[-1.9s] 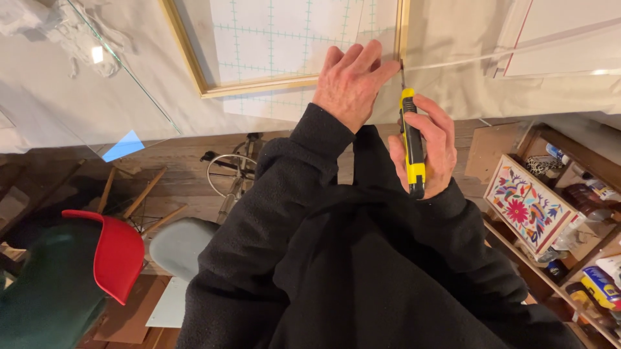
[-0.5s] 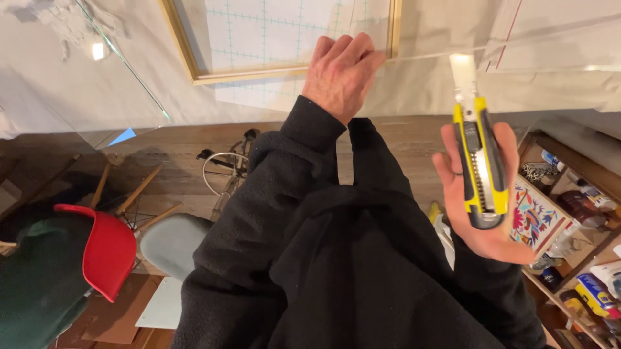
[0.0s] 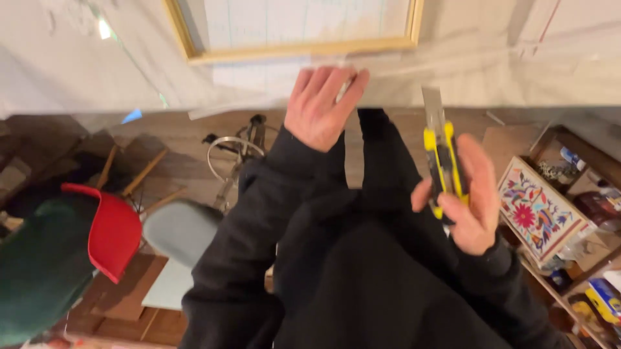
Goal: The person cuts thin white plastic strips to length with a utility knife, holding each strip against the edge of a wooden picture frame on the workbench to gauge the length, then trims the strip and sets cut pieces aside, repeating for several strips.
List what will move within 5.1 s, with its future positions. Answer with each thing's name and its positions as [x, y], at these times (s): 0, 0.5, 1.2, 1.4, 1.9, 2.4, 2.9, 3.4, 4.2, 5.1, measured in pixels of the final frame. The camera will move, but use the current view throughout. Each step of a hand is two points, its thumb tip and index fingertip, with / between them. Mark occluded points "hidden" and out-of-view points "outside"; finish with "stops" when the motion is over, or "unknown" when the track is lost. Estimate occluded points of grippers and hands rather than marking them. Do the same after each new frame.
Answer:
yellow and black utility knife: [442, 160] [383, 156] [356, 146] [354, 146] [354, 145] [354, 146] [358, 144] [359, 137] [359, 137] [355, 141]
thin white plastic strip: [291, 94] [261, 106] [255, 114] [254, 114] [254, 113] [254, 115] [260, 115] [258, 114] [256, 113] [251, 118]
long thin white plastic strip: [505, 54] [441, 75] [439, 82] stops
left hand: [351, 94]/[364, 72] [322, 107]/[328, 88] [316, 118]/[328, 95] [318, 119]/[331, 95] [317, 116]/[332, 93] [318, 117]/[331, 95] [320, 119]/[332, 97] [325, 115]/[333, 94] [325, 115]/[333, 92] [322, 115]/[328, 95]
right hand: [440, 193]/[465, 137] [380, 171]/[391, 147] [353, 164]/[361, 136] [351, 164]/[359, 136] [351, 165]/[359, 136] [351, 166]/[359, 137] [352, 163]/[363, 134] [355, 165]/[364, 131] [355, 161]/[364, 129] [351, 167]/[364, 134]

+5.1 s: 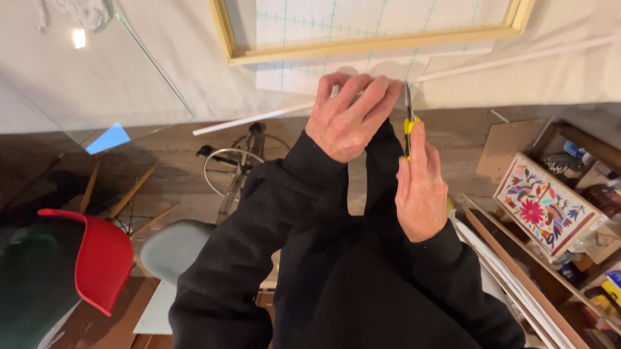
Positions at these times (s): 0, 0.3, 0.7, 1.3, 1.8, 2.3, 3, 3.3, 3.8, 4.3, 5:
yellow and black utility knife: [408, 131] [408, 131] [463, 144] [506, 64] [559, 74] [413, 347] outside outside outside hidden hidden
thin white plastic strip: [299, 108] [299, 108] [305, 108] [299, 124] [367, 202] [289, 346] outside outside outside outside outside
long thin white plastic strip: [519, 58] [519, 58] [519, 58] outside outside stops
left hand: [380, 102]/[394, 78] [381, 102]/[395, 78] [381, 100]/[397, 77] [370, 94]/[366, 96] [383, 194]/[385, 175] outside/[284, 329] outside outside outside outside outside
right hand: [402, 160]/[423, 123] [402, 160]/[418, 122] [442, 156]/[482, 122] [521, 73]/[524, 51] [538, 98]/[561, 58] [383, 339]/[364, 329] outside outside outside outside outside

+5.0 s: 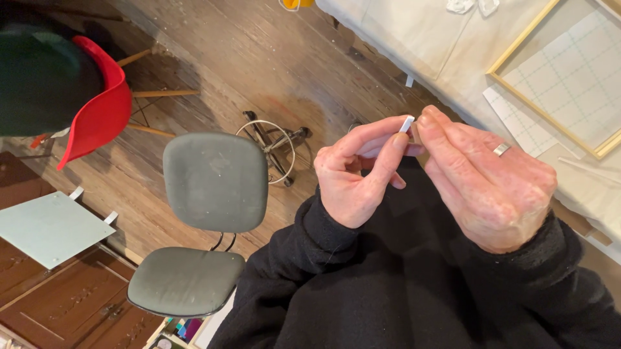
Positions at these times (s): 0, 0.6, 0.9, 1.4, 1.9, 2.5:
yellow and black utility knife: hidden hidden hidden hidden [468, 180] [480, 190]
thin white plastic strip: [401, 132] [403, 130] [405, 130] [406, 131] [409, 144] [395, 178]
left hand: [399, 141]/[405, 117] [401, 141]/[407, 116] [405, 141]/[410, 117] [405, 143]/[409, 118] [407, 152]/[416, 137] [421, 178]/[423, 160]
right hand: [434, 145]/[428, 113] [434, 145]/[437, 113] [436, 144]/[437, 113] [440, 148]/[432, 116] [476, 126]/[472, 101] [438, 173]/[440, 165]

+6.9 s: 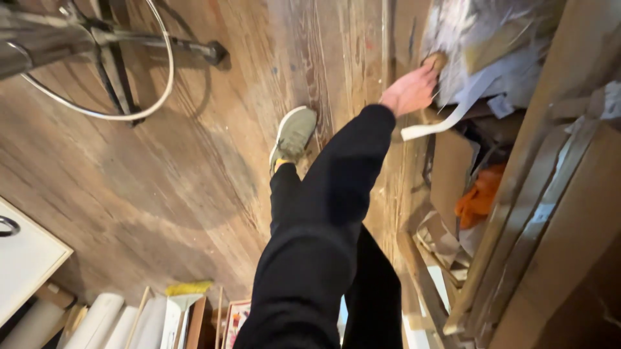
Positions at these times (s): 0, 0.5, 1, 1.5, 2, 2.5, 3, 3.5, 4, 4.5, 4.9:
left hand: [416, 96]/[416, 89] [461, 104]/[464, 102] [417, 251]/[385, 256] outside outside outside outside outside outside outside outside

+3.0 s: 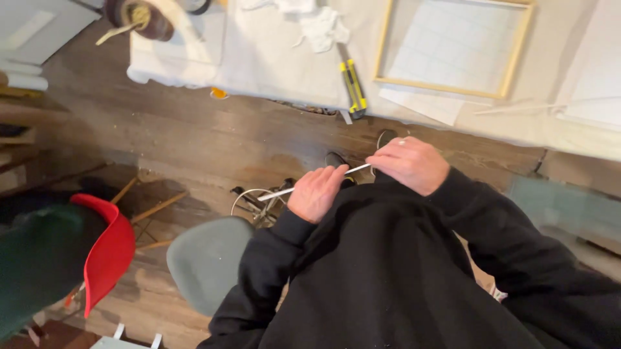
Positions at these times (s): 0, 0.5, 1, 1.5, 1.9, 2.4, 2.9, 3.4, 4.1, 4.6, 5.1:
thin white plastic strip: [325, 178] [481, 99] [456, 75] [451, 77] [454, 80] [466, 84] [464, 87] [464, 87] [458, 86] [451, 85] [460, 84]
left hand: [337, 181]/[342, 165] [325, 171]/[324, 165] [402, 127]/[403, 111] [417, 93]/[427, 68] [410, 84]/[419, 70] [408, 87]/[420, 73] [406, 85]/[416, 73] [408, 84]/[418, 73] [406, 83]/[417, 71] [404, 86]/[413, 73] [410, 83]/[417, 72]
right hand: [383, 171]/[371, 163] [543, 117]/[543, 113] [522, 89]/[518, 84] [503, 86]/[501, 81] [506, 92]/[501, 85] [520, 108]/[522, 93] [517, 99]/[520, 100] [517, 110]/[520, 104] [502, 108]/[504, 101] [475, 101]/[479, 97] [514, 97]/[515, 98]

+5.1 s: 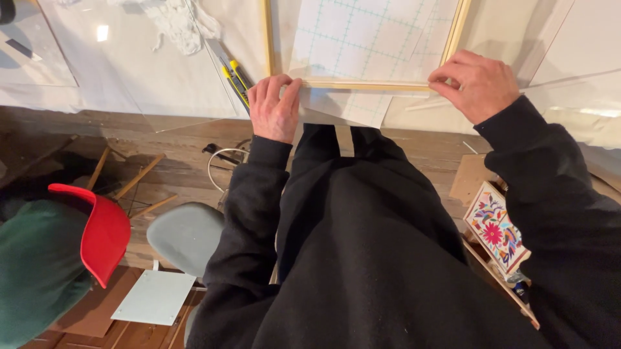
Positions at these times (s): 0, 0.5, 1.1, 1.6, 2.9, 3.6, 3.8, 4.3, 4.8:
yellow and black utility knife: [236, 81] [236, 81] [236, 81] [236, 81] [236, 81] [346, 173] [386, 165] [352, 145] [343, 141]
thin white plastic strip: [359, 80] [358, 79] [358, 79] [367, 83] [187, 274] [206, 211] [243, 161] [255, 139] [262, 132]
left hand: [296, 91]/[298, 79] [294, 93]/[298, 79] [294, 95]/[297, 80] [327, 113]/[317, 90] [193, 256]/[185, 241] [241, 185]/[231, 180] [291, 145]/[286, 138] [300, 129]/[302, 108] [302, 120]/[307, 107]
right hand: [431, 86]/[436, 84] [434, 82]/[438, 80] [434, 82]/[439, 80] [465, 88]/[472, 82] [223, 96]/[228, 70] [336, 183]/[340, 164] [368, 174]/[381, 156] [344, 156]/[352, 129] [339, 151]/[339, 126]

